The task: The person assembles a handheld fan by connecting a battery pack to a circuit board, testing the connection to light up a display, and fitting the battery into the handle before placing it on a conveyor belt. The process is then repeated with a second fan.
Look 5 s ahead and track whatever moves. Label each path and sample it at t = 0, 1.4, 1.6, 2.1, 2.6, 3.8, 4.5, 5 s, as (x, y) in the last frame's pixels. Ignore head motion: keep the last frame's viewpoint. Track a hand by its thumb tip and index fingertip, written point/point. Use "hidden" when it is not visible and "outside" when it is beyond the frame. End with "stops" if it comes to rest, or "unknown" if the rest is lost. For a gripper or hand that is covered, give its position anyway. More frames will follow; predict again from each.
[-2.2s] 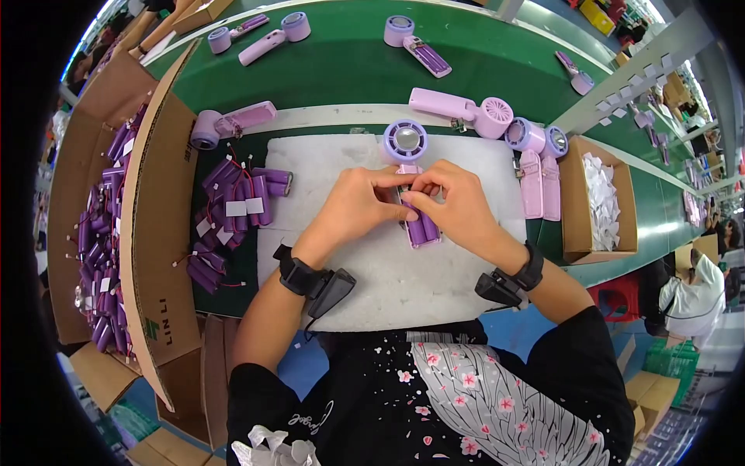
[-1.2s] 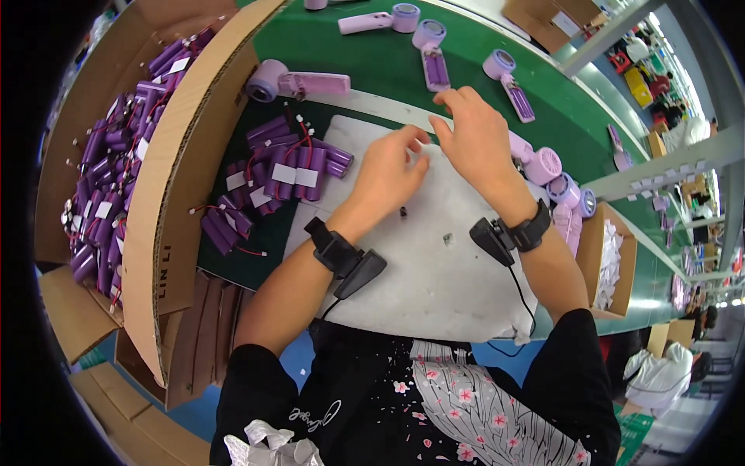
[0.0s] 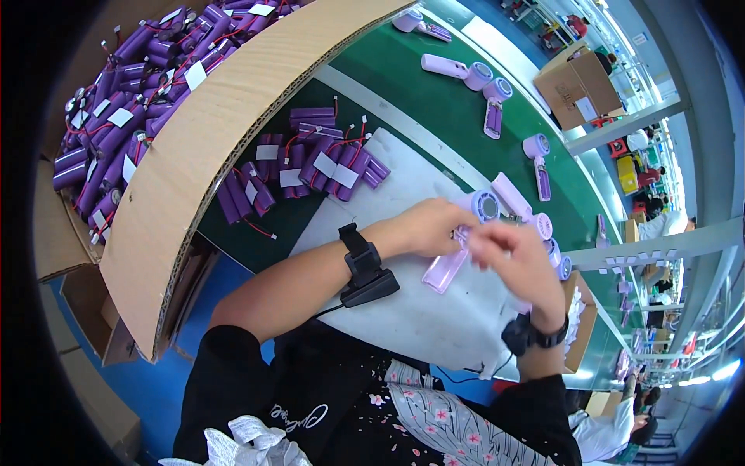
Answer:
pink and lavender handheld fan: (463, 236) (483, 248) (484, 248) (482, 246) (482, 246) (491, 245) stops
purple battery pack: (347, 174) (486, 281) (483, 270) (469, 271) (466, 272) (474, 277) (467, 281) (465, 282)
left hand: (456, 247)/(469, 234) (447, 267)/(459, 247) (437, 267)/(444, 247) (426, 262)/(437, 249) (428, 255)/(445, 255) (451, 252)/(440, 251) (427, 259)/(445, 248) (428, 256)/(447, 249)
right hand: (470, 246)/(465, 245) (472, 249)/(474, 247) (459, 263)/(468, 255) (445, 270)/(448, 255) (441, 274)/(447, 264) (455, 262)/(460, 250) (449, 271)/(451, 264) (453, 267)/(450, 263)

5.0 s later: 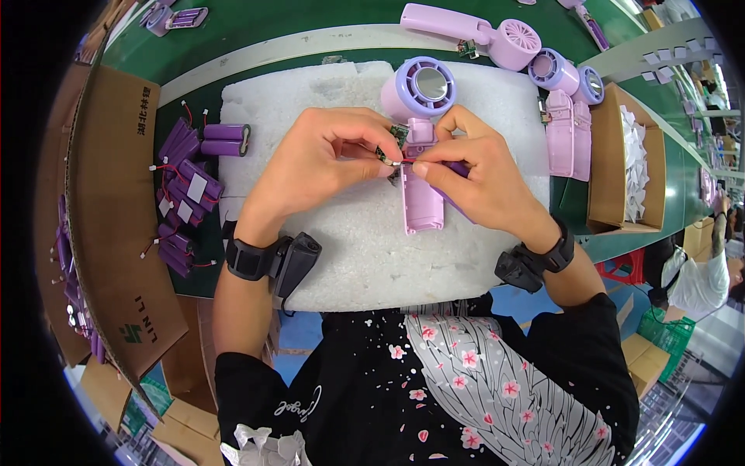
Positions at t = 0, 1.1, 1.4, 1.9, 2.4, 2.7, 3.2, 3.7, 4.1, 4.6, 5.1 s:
small green circuit board: (392, 144) (398, 137) (409, 137) (420, 136) (424, 134) (421, 134) (419, 138) (418, 146) (419, 144) (423, 152) (428, 149)
left hand: (381, 178)/(395, 158) (392, 162)/(396, 136) (388, 159)/(407, 125) (394, 154)/(408, 125) (396, 149)/(409, 127) (393, 150)/(402, 130) (394, 155)/(410, 129) (393, 155)/(414, 125) (391, 150)/(416, 133) (395, 157)/(427, 142) (414, 150)/(428, 130)
right hand: (423, 171)/(419, 166) (422, 166)/(423, 160) (423, 162)/(421, 153) (420, 154)/(427, 123) (422, 151)/(424, 116) (420, 152)/(420, 118) (431, 145)/(429, 122) (427, 153)/(423, 132) (430, 148)/(439, 131) (444, 209)/(437, 141) (449, 191)/(447, 139)

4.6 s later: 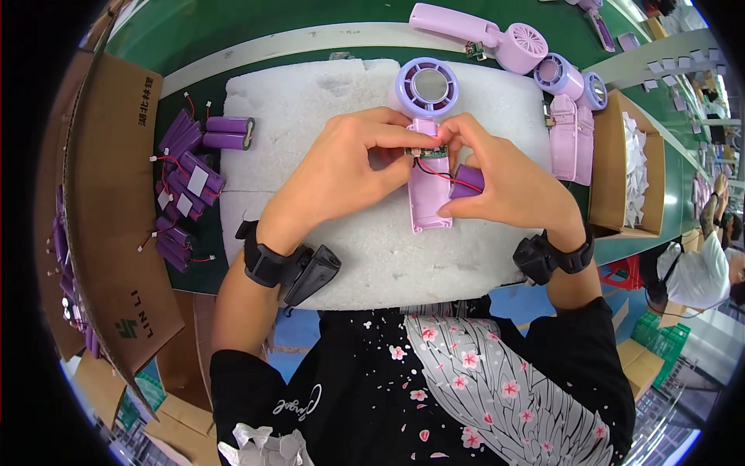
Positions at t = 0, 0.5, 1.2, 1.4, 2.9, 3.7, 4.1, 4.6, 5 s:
purple battery pack: (468, 183) (471, 172) (481, 191) stops
white adhesive backing paper: hidden (485, 173) (494, 190) stops
left hand: (399, 156)/(432, 142) (418, 149)/(433, 130) (411, 149)/(427, 128) (405, 152)/(424, 132) (406, 154)/(431, 132) (408, 166)/(423, 146) (406, 167)/(422, 151) (405, 166)/(423, 152) (407, 159)/(426, 141)
right hand: (447, 209)/(441, 141) (452, 191)/(452, 139) (445, 149)/(435, 135) (451, 143)/(435, 133) (449, 146)/(431, 136) (448, 161)/(437, 145) (447, 166)/(439, 151) (445, 166)/(435, 150) (444, 155)/(431, 147)

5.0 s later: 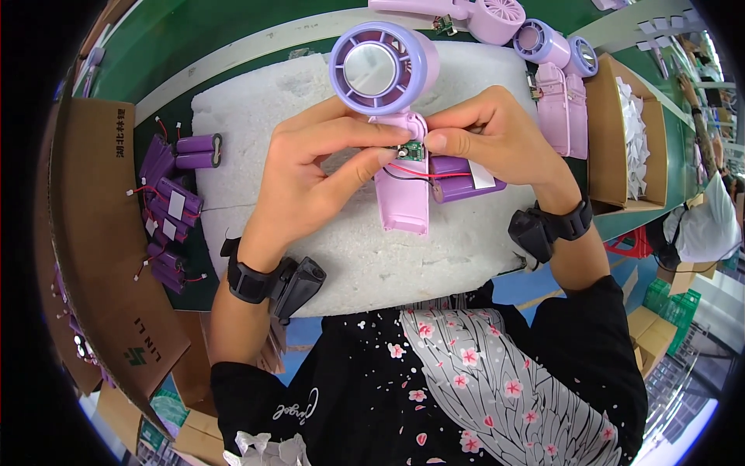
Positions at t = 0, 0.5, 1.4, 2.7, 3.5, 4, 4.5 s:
pink and lavender handheld fan: (398, 126) (400, 127) (406, 135) (400, 128) (399, 128) (397, 131) (366, 112)
purple battery pack: (467, 177) (467, 177) (467, 177) (467, 177) (467, 177) (467, 177) (436, 150)
small green circuit board: (409, 150) (408, 154) (412, 167) (411, 154) (407, 151) (406, 154) (376, 113)
white adhesive backing paper: (482, 175) (482, 175) (482, 175) (482, 175) (482, 175) (482, 175) (448, 151)
left hand: (384, 155)/(400, 133) (381, 157)/(398, 140) (383, 166)/(399, 152) (382, 157)/(400, 138) (387, 160)/(405, 134) (386, 160)/(409, 133) (353, 126)/(367, 103)
right hand: (424, 145)/(410, 137) (424, 149)/(412, 138) (432, 166)/(417, 141) (423, 146)/(410, 136) (422, 149)/(405, 134) (416, 142)/(406, 138) (417, 169)/(412, 128)

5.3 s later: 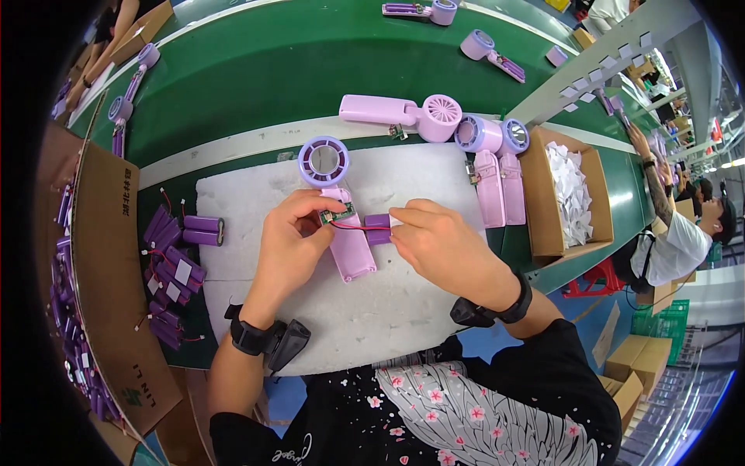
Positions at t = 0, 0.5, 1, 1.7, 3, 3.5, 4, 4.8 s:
purple battery pack: (388, 228) (374, 226) (367, 223) (381, 222) (393, 252) (364, 259) (360, 252) (354, 250)
small green circuit board: (335, 213) (325, 210) (319, 206) (328, 210) (345, 214) (355, 210) (354, 211) (352, 203)
white adhesive backing paper: (396, 221) (383, 221) (380, 220) hidden hidden hidden hidden hidden
left hand: (326, 233)/(339, 209) (319, 226)/(333, 204) (312, 225)/(327, 202) (322, 224)/(335, 202) (341, 230)/(347, 199) (342, 224)/(352, 199) stops
right hand: (398, 244)/(402, 236) (390, 234)/(395, 227) (379, 235)/(384, 226) (555, 167)/(562, 156) (412, 290)/(364, 221) (382, 286)/(360, 232) (380, 278)/(371, 249) (380, 271)/(396, 253)

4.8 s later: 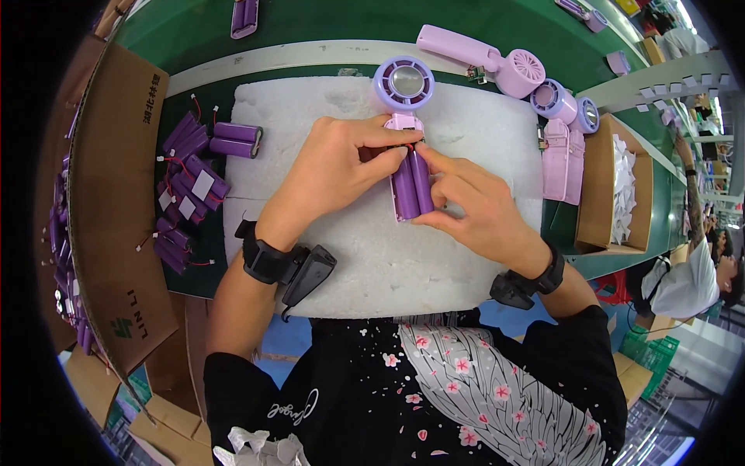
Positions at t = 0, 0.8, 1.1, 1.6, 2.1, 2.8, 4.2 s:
pink and lavender handheld fan: (407, 135) (405, 151) (399, 150) (377, 107) outside stops
pink and lavender handheld fan: (484, 58) (484, 58) (484, 58) (484, 58) (484, 59) (419, 147) (436, 152)
purple battery pack: (411, 185) (414, 203) (412, 200) (389, 152) (287, 15) stops
purple battery pack: (235, 140) (235, 140) (235, 140) (235, 140) (235, 140) (235, 140) (484, 152)
left hand: (391, 153)/(410, 129) (403, 181)/(414, 131) (407, 181)/(419, 130) (382, 140)/(389, 92) (386, 111)/(388, 79) (427, 145)/(431, 122) (424, 179)/(414, 156)
right hand: (421, 217)/(445, 200) (403, 163)/(414, 152) (419, 175)/(421, 157) (407, 160)/(399, 108) (470, 62)/(466, 33) (432, 193)/(426, 178) (453, 154)/(465, 144)

